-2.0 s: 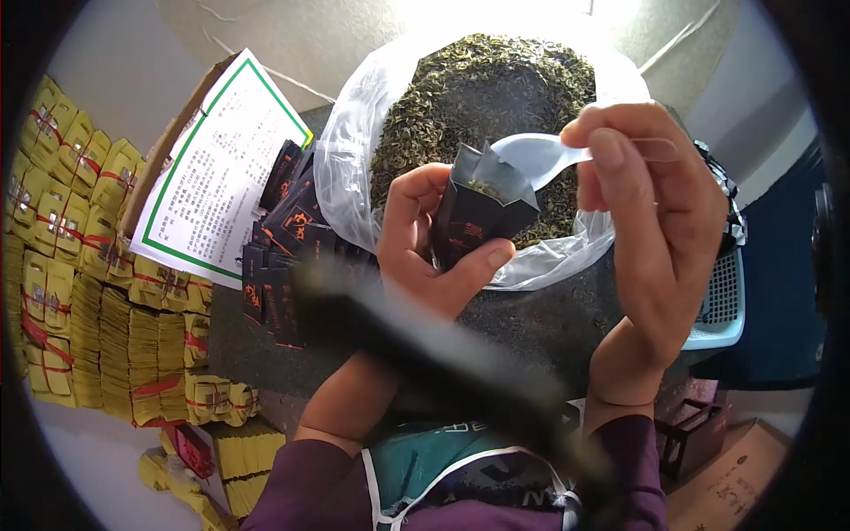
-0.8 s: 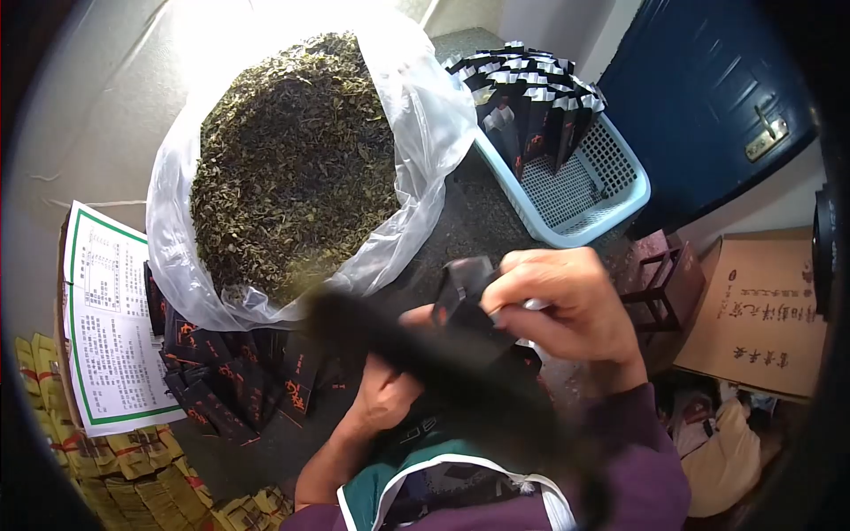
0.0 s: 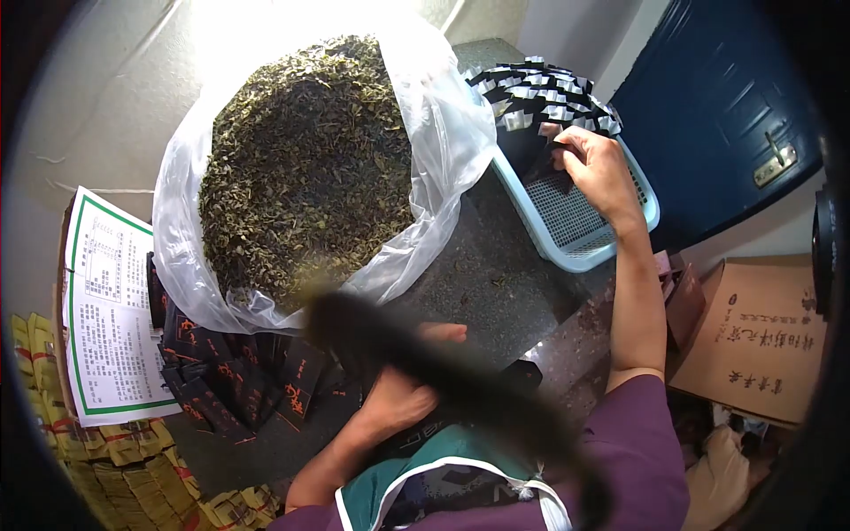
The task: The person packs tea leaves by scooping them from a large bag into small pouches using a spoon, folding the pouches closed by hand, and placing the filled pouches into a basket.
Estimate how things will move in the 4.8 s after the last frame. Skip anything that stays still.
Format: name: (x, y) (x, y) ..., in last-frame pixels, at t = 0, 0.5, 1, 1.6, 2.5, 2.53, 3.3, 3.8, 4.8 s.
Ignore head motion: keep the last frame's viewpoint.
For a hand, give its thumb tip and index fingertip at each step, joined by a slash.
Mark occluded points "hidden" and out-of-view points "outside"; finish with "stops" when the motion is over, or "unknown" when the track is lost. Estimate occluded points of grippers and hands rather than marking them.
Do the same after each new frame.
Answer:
clear plastic spoon: hidden hidden (468, 355) (453, 363) (454, 314) (453, 309) (404, 372) (375, 371) (320, 249)
black tea pouch: hidden hidden (295, 380) (323, 369) (382, 369) (381, 367) (372, 387) (332, 379) (241, 307)
left hand: (461, 369)/(460, 332) (461, 368)/(460, 332) (437, 400)/(425, 380) (345, 385)/(298, 354) (416, 386)/(368, 345) (415, 385)/(368, 345) (407, 406)/(348, 362) (368, 395)/(309, 353) (265, 311)/(222, 290)
right hand: (565, 151)/(559, 144) (576, 150)/(572, 122) (478, 282)/(446, 330) (463, 282)/(433, 330) (477, 268)/(454, 297) (476, 268)/(453, 296) (417, 359)/(418, 364) (375, 359)/(379, 361) (306, 222)/(336, 229)

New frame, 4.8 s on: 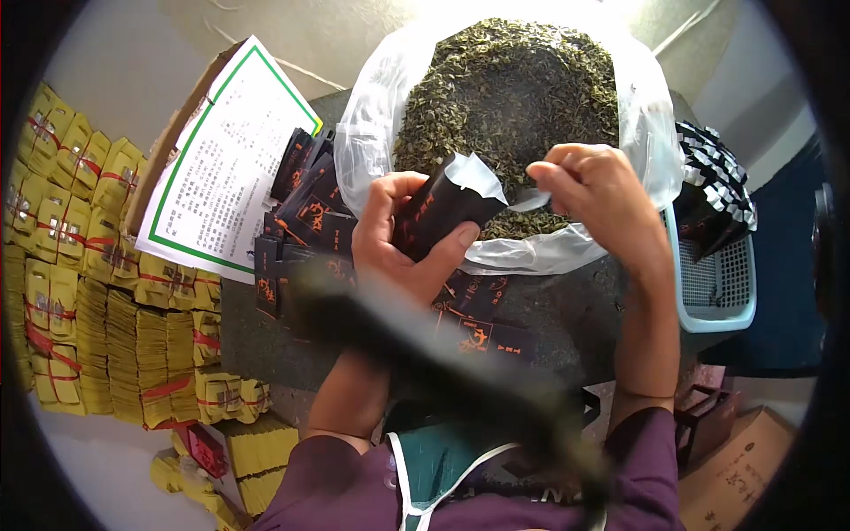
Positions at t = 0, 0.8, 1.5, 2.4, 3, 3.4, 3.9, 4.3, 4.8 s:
clear plastic spoon: (534, 199) (547, 121) (570, 144) (550, 166) (577, 111) (566, 129) (578, 98) (600, 99) (584, 120)
black tea pouch: (445, 210) (452, 196) (519, 163) (498, 120) (500, 135) (525, 150) (518, 143) (500, 116) (532, 144)
left hand: (466, 226)/(429, 185) (471, 213)/(435, 175) (536, 186)/(502, 147) (517, 131)/(490, 110) (509, 148)/(489, 112) (530, 167)/(511, 124) (533, 155)/(510, 113) (503, 109)/(512, 107) (565, 161)/(536, 113)
right hand: (538, 169)/(552, 189) (573, 94)/(560, 114) (582, 134)/(581, 135) (558, 136)/(564, 148) (608, 89)/(595, 105) (586, 117)/(577, 128) (604, 104)/(599, 89) (627, 93)/(622, 81) (605, 138)/(592, 125)

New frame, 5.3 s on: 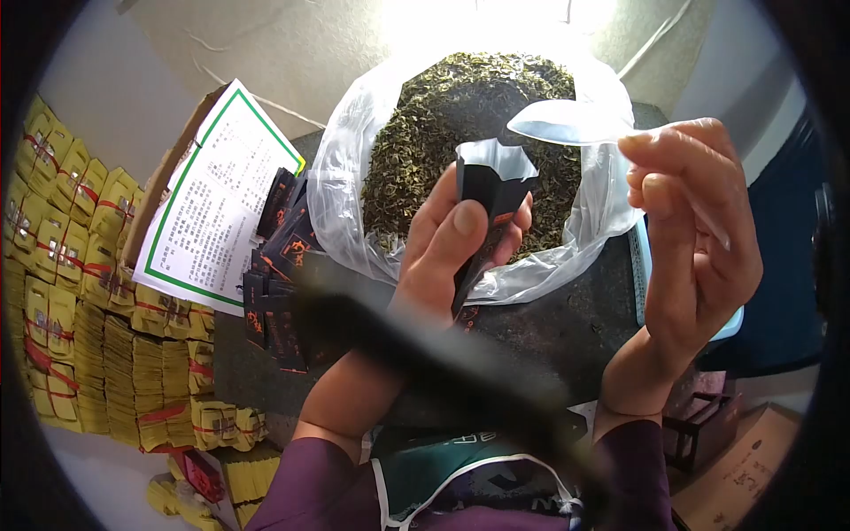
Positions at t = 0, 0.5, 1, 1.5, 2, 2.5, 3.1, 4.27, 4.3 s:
clear plastic spoon: (584, 127) (547, 202) (711, 304) hidden hidden hidden (580, 370) (573, 343) (566, 344)
black tea pouch: (489, 212) (493, 237) (597, 253) (725, 270) (694, 254) (694, 244) hidden hidden hidden
left hand: (459, 191)/(513, 162) (458, 211)/(525, 200) (569, 320)/(581, 229) (555, 339)/(591, 276) unknown
right hand: (645, 176)/(628, 142) (574, 225)/(559, 197) (644, 292)/(669, 288) (743, 278)/(746, 275) (705, 245)/(709, 241) (715, 251)/(725, 230) (622, 318)/(585, 339) (625, 341)/(602, 334) (624, 344)/(602, 334)

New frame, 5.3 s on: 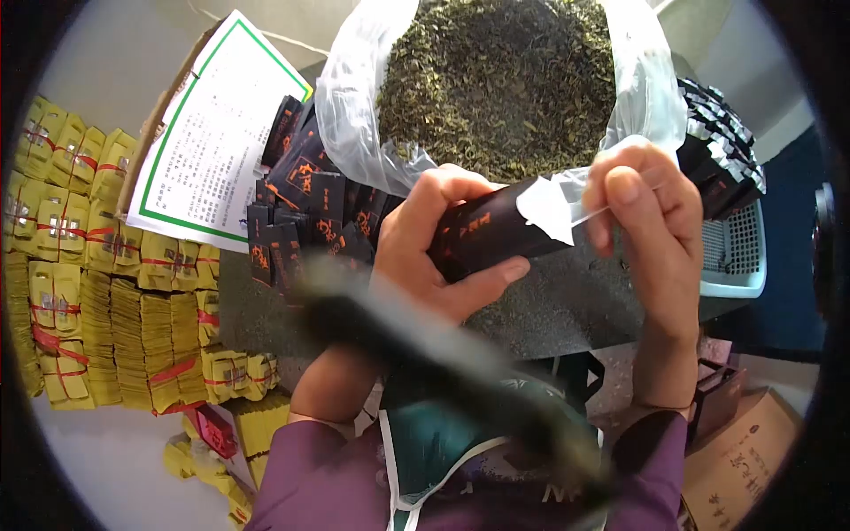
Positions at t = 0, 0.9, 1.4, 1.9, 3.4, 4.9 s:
clear plastic spoon: (584, 218) (566, 143) (531, 85) (568, 66) (513, 72) (561, 15)
black tea pouch: (498, 230) (459, 125) (457, 122) (470, 120) (436, 86) (500, 74)
left hand: (516, 273)/(494, 197) (479, 148)/(445, 99) (475, 146)/(441, 103) (486, 139)/(451, 103) (460, 112)/(413, 74) (534, 98)/(493, 59)
right hand: (624, 167)/(596, 190) (572, 93)/(574, 111) (546, 55)/(538, 75) (598, 34)/(586, 55) (526, 47)/(518, 66) (605, 25)/(587, 8)

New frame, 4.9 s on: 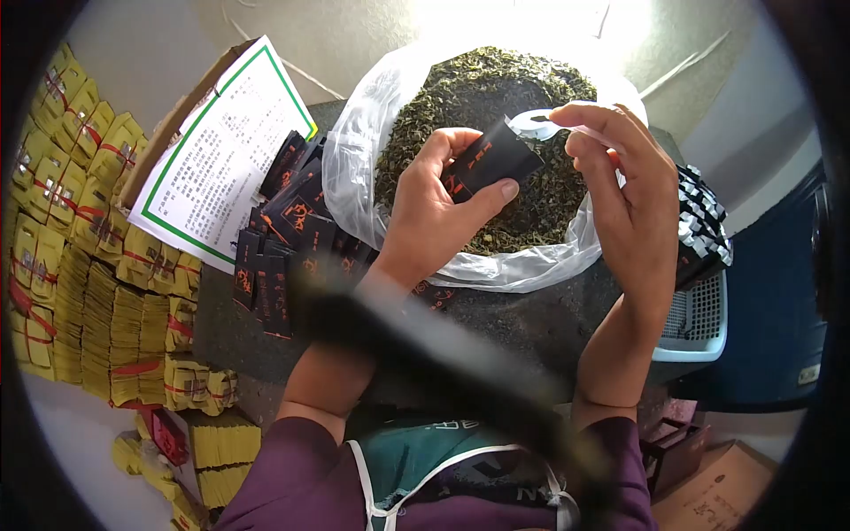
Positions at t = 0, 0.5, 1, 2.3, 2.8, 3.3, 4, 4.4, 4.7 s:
clear plastic spoon: (547, 123) (580, 134) (593, 126) (581, 395) hidden hidden (558, 408) (545, 385) (544, 385)
black tea pouch: (489, 162) (478, 139) (511, 171) (552, 366) (708, 324) (695, 280) hidden hidden hidden
black tea pouch: hidden hidden hidden hidden hidden hidden (406, 329) (413, 330) (438, 344)
left hand: (514, 188)/(485, 146) (497, 158)/(484, 131) (532, 203)/(503, 144) (522, 397)/(550, 351) (551, 391)/(565, 352) (542, 402)/(559, 372) (511, 424)/(525, 403) (413, 357)/(405, 309) (454, 386)/(453, 329)
right hand: (582, 135)/(571, 119) (614, 118)/(601, 121) (639, 129)/(623, 118) (561, 403)/(565, 384) (724, 338)/(727, 330) (712, 277)/(713, 268) (617, 355)/(580, 375) (583, 335)/(554, 349) (581, 335)/(552, 346)

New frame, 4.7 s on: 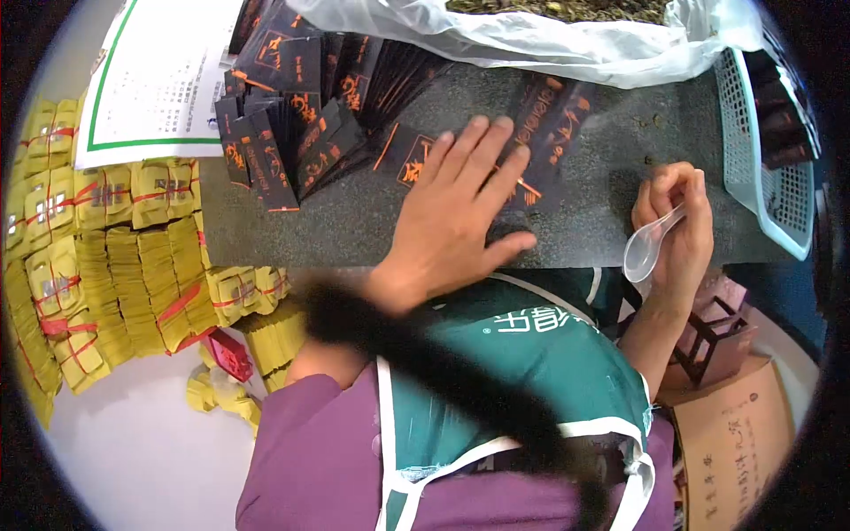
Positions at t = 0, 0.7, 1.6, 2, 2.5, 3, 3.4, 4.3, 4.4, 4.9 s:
clear plastic spoon: (652, 240) (674, 254) (726, 184) (691, 140) outside hidden hidden outside hidden hidden
black tea pouch: (498, 173) (593, 129) (606, 182) (550, 128) (514, 44) outside outside outside outside outside
left hand: (526, 236)/(519, 147) (596, 164)/(587, 90) (577, 203)/(607, 100) (577, 228)/(542, 64) (538, 95)/outside outside outside outside outside outside
right hand: (701, 172)/(663, 182) (727, 194)/(692, 196) (764, 136)/(714, 171) (749, 117)/(710, 141) outside/(672, 24) unknown

